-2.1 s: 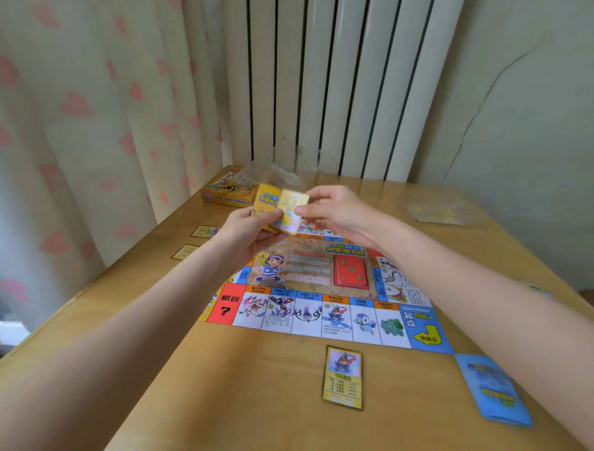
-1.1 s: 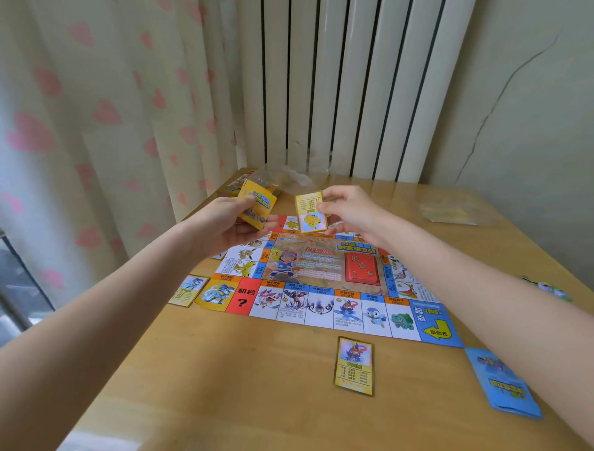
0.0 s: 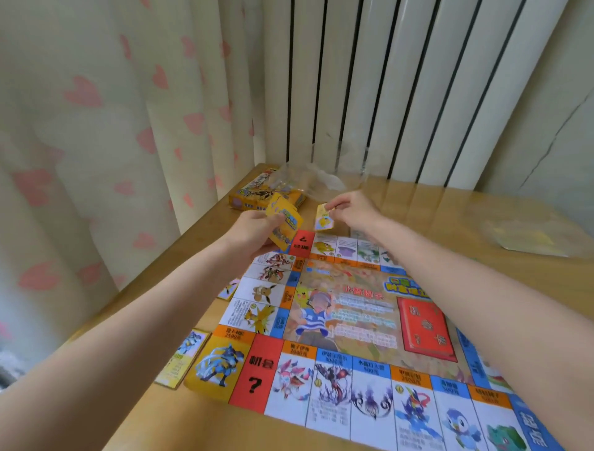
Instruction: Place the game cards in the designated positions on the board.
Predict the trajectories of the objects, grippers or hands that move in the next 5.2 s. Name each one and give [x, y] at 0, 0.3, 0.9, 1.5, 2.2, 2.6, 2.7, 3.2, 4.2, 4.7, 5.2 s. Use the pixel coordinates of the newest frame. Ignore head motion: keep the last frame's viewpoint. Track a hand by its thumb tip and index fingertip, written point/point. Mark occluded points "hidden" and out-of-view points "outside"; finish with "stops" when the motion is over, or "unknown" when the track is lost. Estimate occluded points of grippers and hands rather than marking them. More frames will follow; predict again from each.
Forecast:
yellow card with yellow duck character: [324, 218] [335, 213] [325, 226] stops
stack of yellow cards: [283, 219] [284, 210] [292, 219] [329, 256] [392, 260] [403, 267] [399, 280] [371, 287] [334, 284] [302, 271] [314, 249]
yellow card with pink Sylveon: hidden hidden hidden [383, 216] [416, 286] [440, 273] [436, 276] [404, 283] [366, 310] [334, 295] [356, 236]
left hand: [283, 215]/[287, 223] [284, 207]/[290, 211] [294, 216]/[298, 219] [331, 244]/[341, 254] [412, 284]/[419, 281] [418, 293]/[419, 292] [421, 308]/[418, 307] [392, 312]/[390, 304] [342, 313]/[340, 304] [312, 296]/[308, 288] [323, 268]/[323, 261]
right hand: [330, 212]/[324, 210] [338, 210]/[332, 203] [329, 219]/[335, 217] [383, 214]/[392, 202] [425, 273]/[419, 255] [443, 267]/[440, 239] [434, 267]/[441, 245] [416, 295]/[392, 257] [390, 286]/[368, 292] [349, 284]/[336, 281] [391, 235]/[383, 224]

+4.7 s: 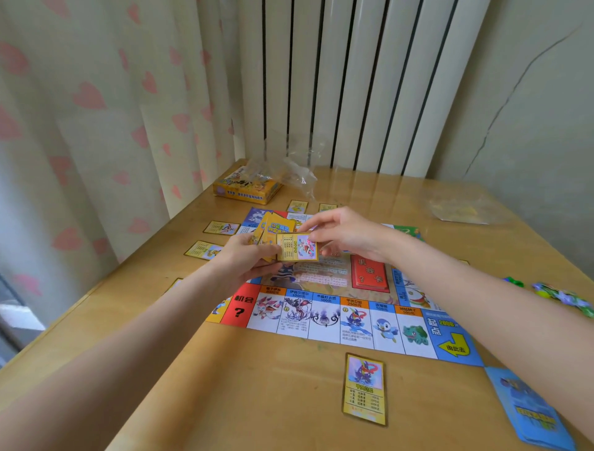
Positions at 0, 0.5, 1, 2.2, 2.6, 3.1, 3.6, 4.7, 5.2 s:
stack of yellow cards: [273, 231] [282, 213] [269, 205] [236, 259] [241, 257] [256, 257] [243, 256] [282, 245] [290, 236]
yellow card with pink Sylveon: [298, 246] [314, 204] [362, 188] [284, 365] [287, 367] [287, 372] [245, 359] stops
yellow card with purple Ditto: hidden hidden hidden hidden hidden hidden hidden [312, 268] [319, 254]
left hand: [281, 249]/[279, 243] [288, 226]/[289, 222] [279, 218]/[278, 214] [245, 277]/[244, 269] [250, 273]/[246, 265] [264, 275]/[261, 267] [253, 272]/[252, 263] [294, 256]/[295, 261] [308, 262]/[308, 258]
right hand: [309, 238]/[299, 236] [338, 201]/[333, 193] [376, 174]/[367, 165] [290, 345]/[285, 329] [293, 344]/[290, 329] [298, 341]/[287, 330] [264, 335]/[257, 320] [340, 272]/[314, 267] [338, 252]/[338, 240]

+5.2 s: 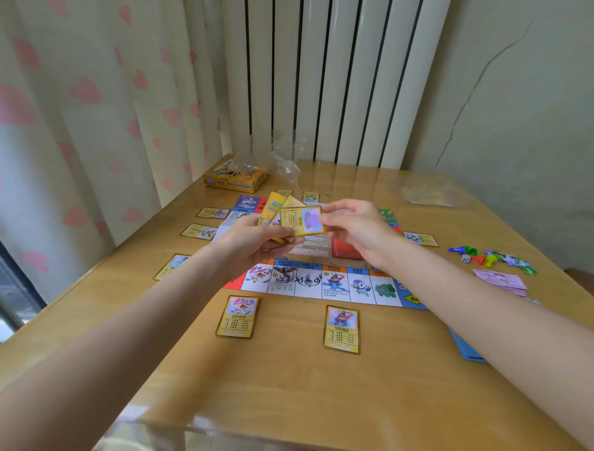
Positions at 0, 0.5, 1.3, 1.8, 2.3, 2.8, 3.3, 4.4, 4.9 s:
stack of yellow cards: [277, 208] [273, 164] [260, 175] [260, 177] [268, 180] [265, 181] [275, 180] hidden hidden
yellow card with purple Ditto: [302, 220] [298, 180] [297, 193] stops
yellow card with red-white character: hidden [288, 161] [272, 172] [273, 174] [281, 177] [279, 179] [288, 177] [346, 190] [345, 200]
left hand: [293, 230]/[293, 227] [281, 162]/[280, 169] [265, 172]/[268, 176] [267, 174]/[269, 178] [275, 176]/[277, 181] [272, 178]/[274, 182] [285, 180]/[288, 183] [305, 188]/[310, 195] [308, 178]/[317, 190]
right hand: [318, 222]/[318, 212] [305, 190]/[306, 182] [292, 195]/[301, 190] [307, 184]/[310, 184] [314, 201]/[317, 193] [294, 196]/[300, 192] [296, 180]/[297, 181] [348, 185]/[348, 177] [349, 187]/[349, 186]

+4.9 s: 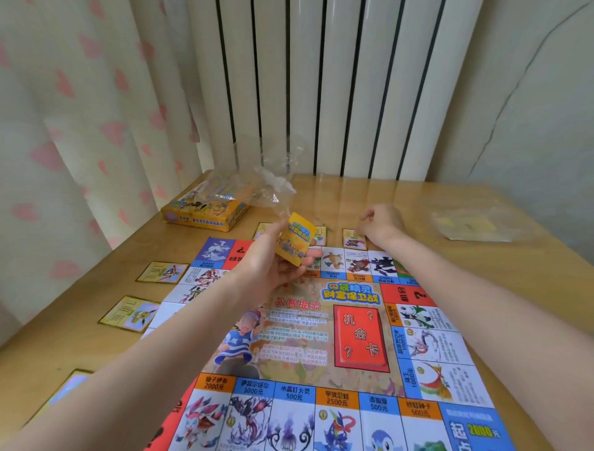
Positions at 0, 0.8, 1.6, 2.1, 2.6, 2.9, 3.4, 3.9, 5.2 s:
yellow card with green Bulbasaur: [295, 239] [306, 229] [316, 321] outside outside outside stops
stack of blue cards: hidden outside outside outside outside outside outside outside [409, 339]
left hand: [296, 222]/[311, 238] [302, 233]/[287, 191] [287, 321]/[290, 328] outside outside outside outside outside [431, 403]/[475, 378]
right hand: [359, 220]/[359, 217] [331, 245]/[311, 213] [355, 323]/[329, 279] outside outside outside outside outside [450, 393]/[461, 362]

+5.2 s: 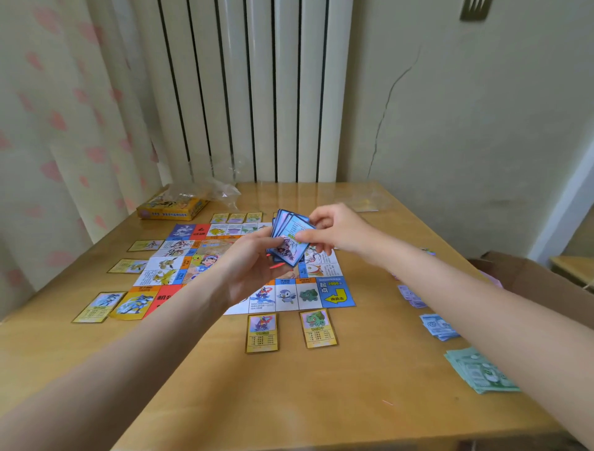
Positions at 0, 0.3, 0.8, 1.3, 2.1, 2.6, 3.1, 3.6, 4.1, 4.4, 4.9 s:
stack of blue cards: [286, 232] [273, 227] [189, 197] [174, 192] [183, 195] [167, 235] [180, 264] [181, 258] [175, 241] [209, 232] [237, 225]
blue card with dark red Yveltal: [293, 240] [286, 245] [259, 220] [208, 219] [209, 183] [220, 316] [206, 341] stops
blue card with orange bird: hidden hidden [191, 201] [173, 196] [170, 223] [168, 238] [180, 269] [186, 267] [233, 233] [267, 213] [286, 209]
left hand: [286, 242]/[300, 229] [276, 236]/[289, 227] [187, 203]/[196, 189] [172, 197]/[183, 187] [188, 194]/[193, 183] [172, 240]/[177, 231] [184, 270]/[187, 256] [192, 269]/[195, 252] [173, 240]/[177, 229] [210, 231]/[212, 222] [238, 224]/[240, 216]
right hand: [293, 237]/[300, 230] [285, 243]/[287, 233] [255, 217]/[258, 201] [196, 213]/[196, 222] [220, 183]/[221, 178] [211, 299]/[209, 295] [193, 324]/[196, 320] [202, 259]/[213, 266] [243, 225]/[242, 220] [278, 209]/[278, 205] [297, 204]/[295, 200]

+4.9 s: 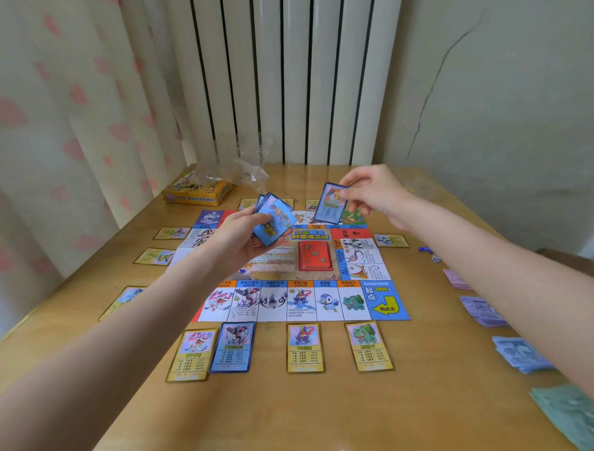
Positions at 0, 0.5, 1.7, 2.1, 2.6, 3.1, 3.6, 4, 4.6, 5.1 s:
stack of blue cards: [273, 219] [311, 196] [295, 194] [290, 199] [295, 202] [290, 194] [278, 199] [283, 197] [322, 210] [338, 223]
blue card with orange bird: [331, 203] [333, 180] [347, 193] [346, 198] stops
blue card with serpent character: hidden hidden [298, 197] [293, 202] [298, 205] [302, 204] [292, 206] [302, 208] [349, 231] [406, 244]
left hand: [274, 217]/[275, 207] [316, 191]/[322, 182] [295, 194]/[295, 188] [292, 198]/[292, 191] [295, 201]/[298, 195] [288, 199]/[292, 195] [284, 211]/[290, 197] [293, 213]/[300, 194] [328, 224]/[330, 205] [337, 221]/[341, 219]
right hand: [342, 196]/[341, 191] [339, 176]/[343, 166] [352, 194]/[354, 193] [348, 199]/[355, 192] [352, 186]/[352, 189] [317, 197]/[319, 189] [309, 183]/[306, 185] [312, 202]/[312, 193] [355, 220]/[360, 210] [407, 234]/[402, 228]

